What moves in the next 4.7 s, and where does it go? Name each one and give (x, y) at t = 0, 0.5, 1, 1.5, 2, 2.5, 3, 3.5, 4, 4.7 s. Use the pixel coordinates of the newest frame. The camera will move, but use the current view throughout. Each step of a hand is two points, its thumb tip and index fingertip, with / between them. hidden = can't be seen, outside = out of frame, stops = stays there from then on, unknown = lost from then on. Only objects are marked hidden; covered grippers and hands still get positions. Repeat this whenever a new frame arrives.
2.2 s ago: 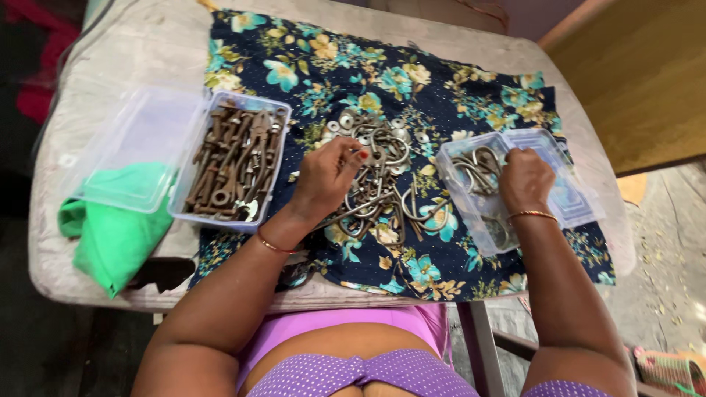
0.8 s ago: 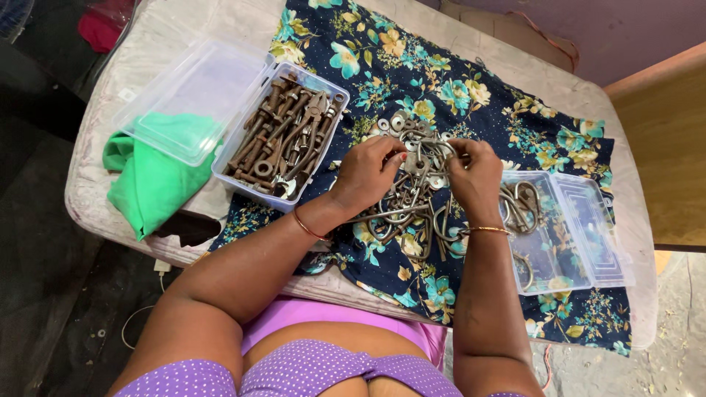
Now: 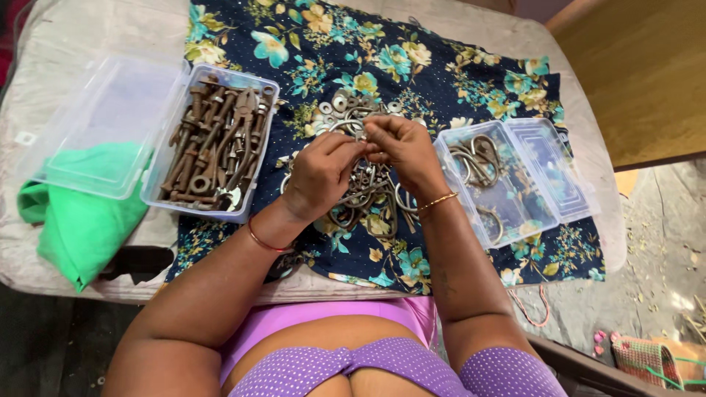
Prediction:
curved steel hook bolt: (351, 128) (470, 120) (484, 146) (477, 151) (474, 151) hidden hidden hidden hidden hidden
curved steel hook bolt: hidden hidden hidden hidden hidden hidden hidden (362, 134) (336, 127) (335, 123)
left hand: (357, 154)/(363, 144) (360, 153)/(358, 138) (357, 157)/(355, 145) (356, 158)/(355, 144) (355, 156)/(355, 144) (337, 134)/(335, 127) (331, 142)/(329, 132) (347, 151)/(345, 132) (331, 135)/(335, 128) (322, 126)/(329, 126)
right hand: (371, 128)/(366, 124) (489, 133)/(489, 121) (503, 148)/(502, 141) (484, 161)/(487, 152) (494, 152)/(492, 146) (401, 142)/(404, 130) (364, 134)/(362, 123) (391, 132)/(385, 125) (363, 139)/(347, 139) (362, 138)/(351, 148)

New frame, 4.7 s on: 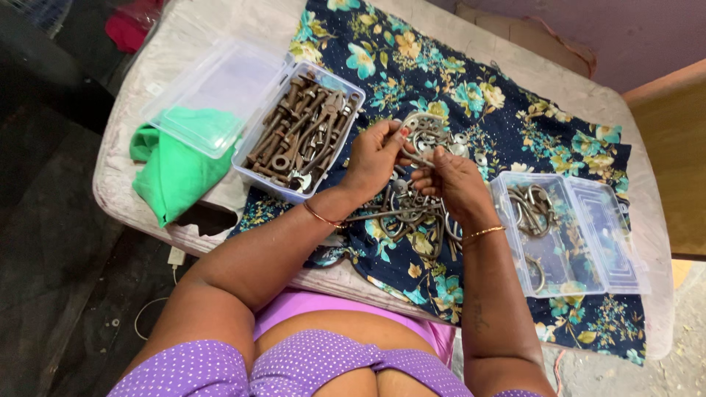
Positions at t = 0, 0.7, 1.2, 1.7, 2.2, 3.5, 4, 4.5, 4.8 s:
right hand: (436, 152)/(422, 160) (430, 160)/(417, 162) (427, 166)/(425, 156) (436, 159)/(425, 156) (426, 163)/(420, 160) (424, 162)/(422, 154) (426, 163)/(425, 155) stops

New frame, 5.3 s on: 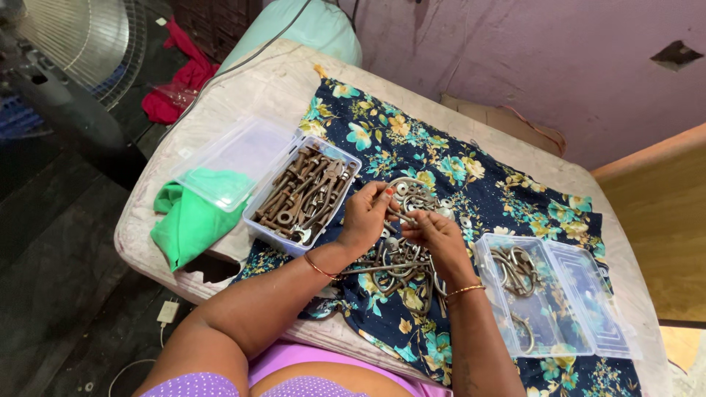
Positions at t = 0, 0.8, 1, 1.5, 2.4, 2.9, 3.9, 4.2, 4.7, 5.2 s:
right hand: (420, 215)/(409, 216) (415, 218)/(409, 216) (415, 217)/(409, 214) (411, 225)/(413, 212) (413, 225)/(412, 217) (419, 219)/(415, 214) (414, 225)/(414, 217) (414, 225)/(411, 219) (423, 228)/(426, 214) (452, 218)/(450, 211)

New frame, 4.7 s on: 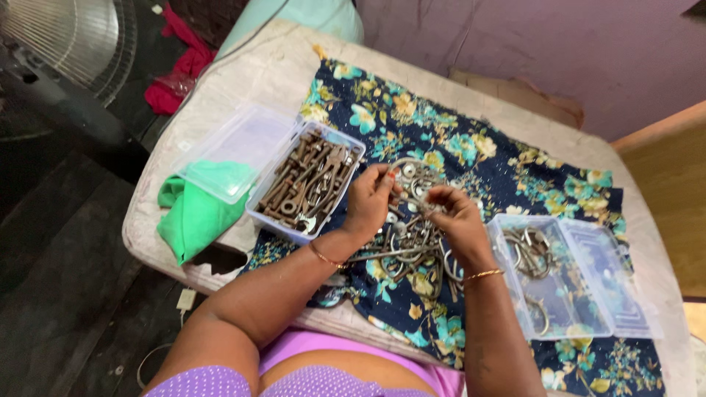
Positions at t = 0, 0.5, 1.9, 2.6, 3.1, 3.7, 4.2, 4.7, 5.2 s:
curved steel hook bolt: (403, 175) (395, 171) (399, 171) (417, 188) (412, 183) stops
left hand: (392, 175)/(398, 172) (389, 172)/(395, 171) (389, 176)/(395, 175) (410, 187)/(403, 206) (400, 181)/(400, 201) (402, 182)/(400, 201) (400, 180)/(396, 202) stops
right hand: (429, 211)/(431, 196) (459, 198)/(458, 191) (445, 195)/(442, 191) (450, 188)/(430, 197) (438, 197)/(436, 191) (442, 193)/(436, 189) (439, 200)/(443, 184) (444, 198)/(445, 185) (440, 194)/(434, 188)

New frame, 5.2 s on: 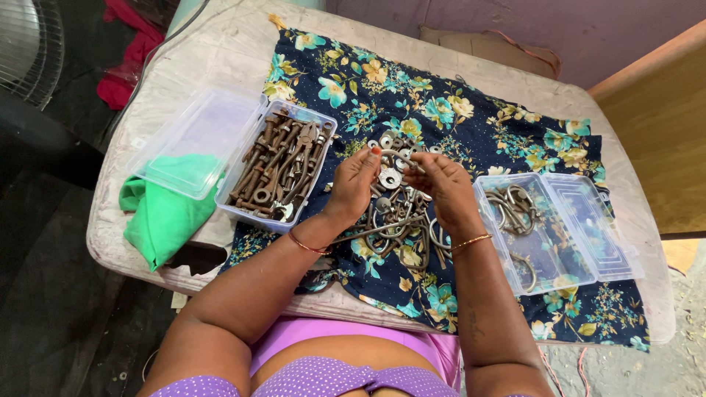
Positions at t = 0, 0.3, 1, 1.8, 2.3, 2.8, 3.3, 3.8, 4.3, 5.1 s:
curved steel hook bolt: (392, 154) (391, 154) (394, 153) (406, 156) (409, 158) (424, 163) (524, 146) (521, 202) (516, 201) (508, 193)
left hand: (374, 151)/(374, 177) (375, 150)/(373, 176) (373, 152)/(375, 173) (367, 150)/(368, 175) (367, 151)/(369, 174) (376, 158)/(374, 178) (397, 161)/(393, 173) stops
right hand: (422, 163)/(415, 156) (419, 169)/(417, 155) (418, 167)/(415, 153) (411, 176)/(415, 146) (410, 182)/(418, 145) (413, 178)/(416, 159) (513, 182)/(518, 168) (531, 228)/(539, 221) (522, 233)/(529, 234) (530, 231)/(535, 220)

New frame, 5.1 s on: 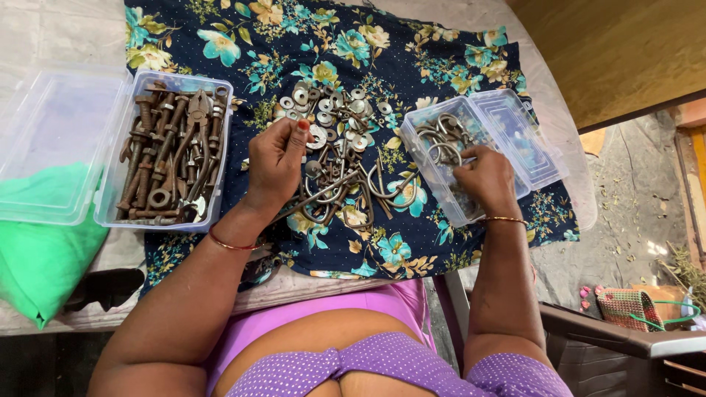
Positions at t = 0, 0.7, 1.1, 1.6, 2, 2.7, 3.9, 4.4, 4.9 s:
curved steel hook bolt: (464, 201) (462, 183) (459, 178) (462, 174) (458, 178) stops
left hand: (305, 124)/(308, 146) (304, 124)/(308, 146) (305, 124)/(305, 146) (308, 124)/(307, 146) (291, 113)/(305, 122) (255, 108)/(267, 105) (257, 110)/(267, 89) stops
right hand: (462, 169)/(465, 155) (459, 171)/(448, 164) (458, 176)/(454, 161) (478, 159)/(470, 145) (468, 140)/(471, 127) (311, 143)/(299, 162) (323, 129)/(312, 143) (316, 149)/(315, 139) (341, 113)/(314, 147)

